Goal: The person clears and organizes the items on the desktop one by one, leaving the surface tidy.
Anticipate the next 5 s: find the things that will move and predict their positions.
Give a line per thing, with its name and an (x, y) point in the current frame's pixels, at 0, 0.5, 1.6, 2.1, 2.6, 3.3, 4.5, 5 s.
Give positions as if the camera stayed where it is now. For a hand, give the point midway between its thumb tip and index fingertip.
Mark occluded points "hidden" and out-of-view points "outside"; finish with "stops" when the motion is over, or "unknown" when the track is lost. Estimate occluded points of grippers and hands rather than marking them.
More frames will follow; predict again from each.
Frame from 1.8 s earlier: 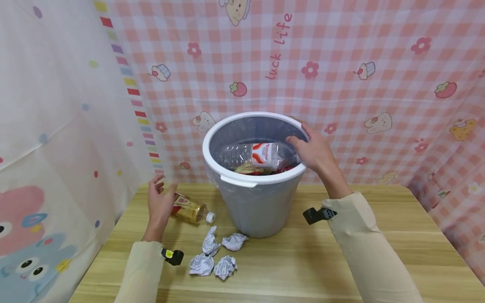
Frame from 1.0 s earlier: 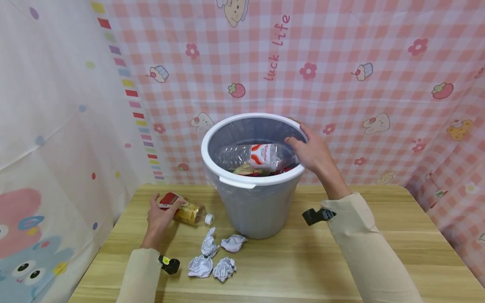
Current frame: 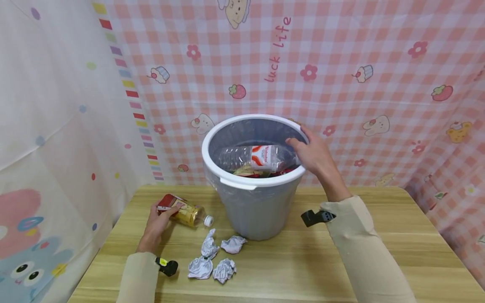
red and yellow drink bottle: (183, 212) (182, 212) (181, 209) (172, 206) (162, 198) (148, 179) (143, 147) (161, 136)
left hand: (173, 200) (172, 200) (169, 198) (159, 195) (146, 187) (130, 170) (120, 141) (137, 127)

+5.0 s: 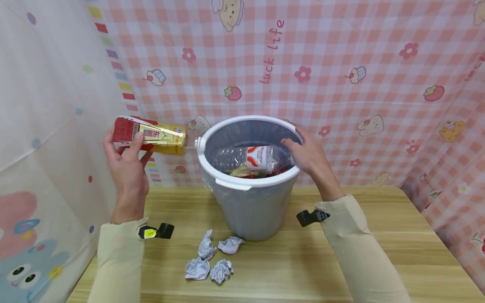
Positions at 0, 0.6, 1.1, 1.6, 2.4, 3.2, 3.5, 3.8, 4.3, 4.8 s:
red and yellow drink bottle: (156, 137) (171, 131) (185, 127) (201, 126) (225, 127) (231, 130) (232, 130) (232, 130) (232, 133) (240, 132)
left hand: (133, 129) (146, 121) (160, 115) (180, 112) (212, 115) (220, 122) (220, 123) (221, 123) (228, 125) (234, 130)

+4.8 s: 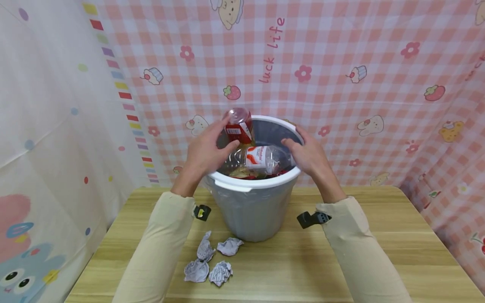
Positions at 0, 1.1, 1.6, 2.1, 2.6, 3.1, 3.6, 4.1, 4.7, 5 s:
left hand: (234, 130) (242, 142) (236, 136) (226, 137) (211, 143) (193, 159) (190, 177) (196, 193) (202, 203) (203, 207)

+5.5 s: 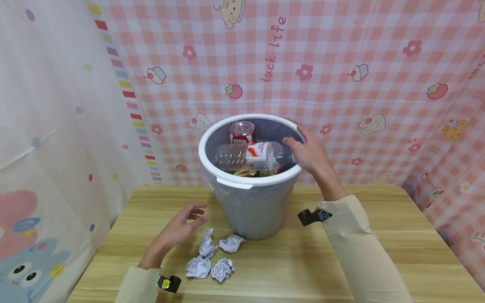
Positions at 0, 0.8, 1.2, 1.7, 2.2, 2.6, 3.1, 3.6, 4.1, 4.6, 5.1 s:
crumpled white paper ball: (208, 245) (208, 245) (208, 245) (208, 245) (208, 245) (207, 244) (207, 240) (207, 234) (199, 217) (190, 202) (178, 189)
left hand: (207, 209) (212, 215) (214, 218) (215, 226) (214, 233) (212, 236) (212, 231) (210, 222) (199, 206) (189, 191) (177, 180)

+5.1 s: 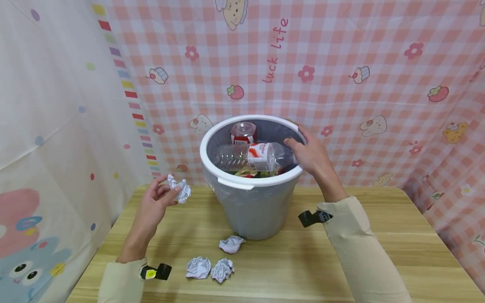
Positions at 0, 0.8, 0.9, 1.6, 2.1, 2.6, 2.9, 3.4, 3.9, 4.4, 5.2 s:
crumpled white paper ball: (180, 189) (172, 162) (173, 159) (197, 141) (221, 141) (233, 150) (235, 151) (231, 160) (227, 169) stops
left hand: (178, 180) (169, 153) (170, 149) (193, 132) (217, 132) (230, 141) (233, 143) (238, 145) (229, 143) (202, 147) (196, 178)

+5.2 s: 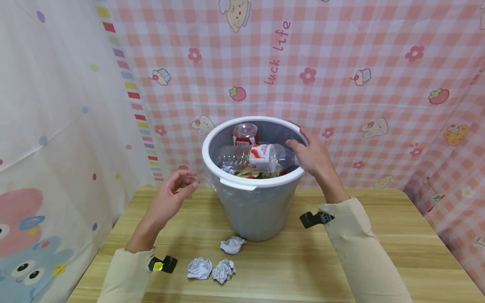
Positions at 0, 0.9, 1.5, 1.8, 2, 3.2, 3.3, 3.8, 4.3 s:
crumpled white paper ball: (199, 268) (199, 268) (199, 268) (199, 268) (199, 268) (200, 269) (199, 269) (199, 266) (198, 254)
left hand: (198, 178) (202, 223) (203, 233) (205, 240) (205, 245) (205, 260) (206, 259) (205, 256) (202, 244)

